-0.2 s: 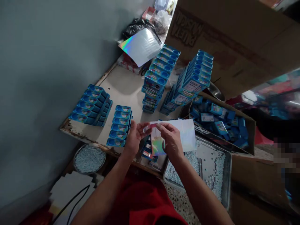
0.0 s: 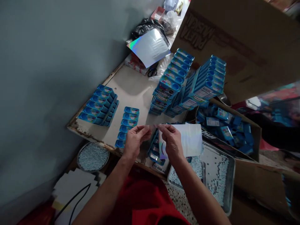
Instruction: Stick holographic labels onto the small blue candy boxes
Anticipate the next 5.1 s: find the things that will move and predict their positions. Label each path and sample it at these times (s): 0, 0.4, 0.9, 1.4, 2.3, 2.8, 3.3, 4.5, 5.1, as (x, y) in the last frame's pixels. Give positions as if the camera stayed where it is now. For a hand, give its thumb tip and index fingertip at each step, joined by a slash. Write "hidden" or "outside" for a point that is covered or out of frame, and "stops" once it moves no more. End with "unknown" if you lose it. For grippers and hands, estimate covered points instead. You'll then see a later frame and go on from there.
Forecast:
holographic label strip: (153, 127) (128, 111) (127, 109) (131, 110) stops
holographic label strip: hidden hidden (133, 128) (135, 128) (125, 115) (125, 115) (128, 116) stops
left hand: (148, 126)/(147, 127) (124, 109)/(123, 112) (123, 107)/(122, 110) (120, 116)/(118, 114) (120, 114)/(118, 117) (121, 114)/(119, 115) (125, 114)/(123, 118) (167, 126)/(164, 127) (152, 123)/(158, 131)
right hand: (161, 126)/(161, 129) (135, 111)/(135, 113) (133, 110)/(134, 113) (139, 106)/(143, 111) (130, 114)/(137, 114) (130, 114)/(135, 114) (133, 114)/(139, 116) (175, 138)/(172, 134) (173, 140)/(173, 144)

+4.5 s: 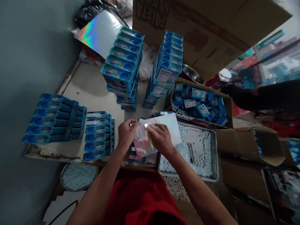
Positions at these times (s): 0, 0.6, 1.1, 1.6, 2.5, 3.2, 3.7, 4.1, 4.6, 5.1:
holographic label strip: hidden (131, 139) (98, 145) (88, 131) (93, 131) stops
holographic label strip: hidden (138, 157) (101, 155) hidden hidden (81, 140) (84, 140) (92, 138) stops
left hand: (138, 122)/(138, 124) (112, 126)/(126, 132) (90, 143)/(94, 145) (79, 130)/(82, 133) (75, 146)/(84, 140) (80, 138)/(79, 142) (83, 137)/(85, 140) (88, 137)/(86, 139) (145, 121)/(143, 119) (145, 120)/(144, 121)
right hand: (149, 132)/(146, 129) (136, 139)/(140, 142) (102, 143)/(109, 147) (94, 129)/(99, 132) (77, 127)/(94, 131) (94, 137)/(103, 134) (96, 137)/(104, 132) (105, 137)/(108, 131) (154, 125)/(152, 121) (154, 131)/(151, 124)

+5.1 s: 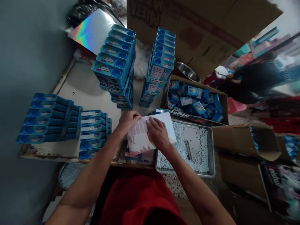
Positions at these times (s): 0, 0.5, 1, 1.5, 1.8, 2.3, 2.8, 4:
holographic label strip: hidden (144, 140) (110, 146) (79, 149) (80, 147) (84, 146) stops
holographic label strip: hidden hidden (120, 154) (90, 162) (91, 159) (94, 162) (82, 166) (89, 154)
left hand: (140, 118)/(140, 119) (131, 118)/(131, 119) (105, 145)/(107, 147) (71, 150)/(73, 153) (72, 147)/(74, 151) (75, 149)/(71, 151) (78, 166)/(85, 161) (81, 155)/(85, 157)
right hand: (149, 128)/(146, 121) (146, 140)/(148, 142) (116, 146)/(121, 148) (89, 144)/(94, 148) (90, 144)/(95, 147) (92, 143)/(103, 144) (79, 149)/(91, 153) (91, 151)/(105, 149)

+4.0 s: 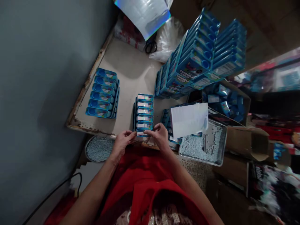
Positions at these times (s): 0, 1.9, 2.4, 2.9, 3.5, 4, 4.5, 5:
holographic label sheet: (189, 120) (152, 158) (209, 155) (224, 150) (191, 137) (172, 128) (177, 126) (185, 127)
row of six blue candy boxes: (144, 115) (152, 115) (219, 114) (218, 114) (215, 120) stops
right hand: (145, 130)/(154, 130) (155, 136)/(155, 137) (225, 139)/(220, 144) (238, 136)/(232, 140) (183, 119)/(181, 111) (179, 118)/(178, 111) (183, 122)/(184, 119) (186, 122)/(185, 125)

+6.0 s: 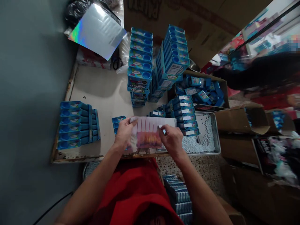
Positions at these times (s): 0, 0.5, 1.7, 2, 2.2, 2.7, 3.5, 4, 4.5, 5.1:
holographic label sheet: (151, 133) (155, 129) (138, 112) stops
row of six blue candy boxes: (119, 126) (119, 126) (119, 126) (119, 132) (119, 135) (113, 134) stops
holographic label strip: (162, 130) (151, 141) (97, 141) (97, 147) (96, 150) (106, 141) (115, 122) (116, 121) stops
left hand: (140, 119)/(138, 120) (139, 114)/(131, 106) (89, 138)/(88, 140) (91, 145)/(90, 147) (91, 148)/(91, 150) (96, 141)/(97, 143) (110, 119)/(109, 121) (111, 119)/(111, 120) unknown
right hand: (161, 129)/(162, 131) (153, 142)/(157, 144) (114, 148)/(118, 147) unknown

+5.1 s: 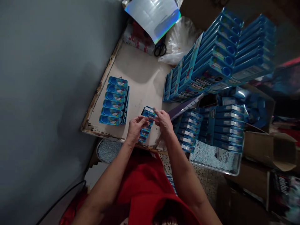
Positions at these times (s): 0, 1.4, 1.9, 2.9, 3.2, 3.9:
holographic label sheet: (185, 107) (185, 107) (196, 114) (180, 143) (173, 152) (194, 122)
holographic label strip: (150, 118) (155, 115) stops
left hand: (148, 118)/(145, 119) (153, 107)/(150, 107) (178, 124)/(182, 125) (185, 124)/(180, 127) (182, 126)/(177, 130) (187, 106)/(186, 109)
right hand: (153, 109)/(157, 114) (152, 125)/(153, 123) (231, 131)/(218, 128) (199, 128)/(199, 118) (181, 132)/(177, 123) (211, 142)/(209, 143)

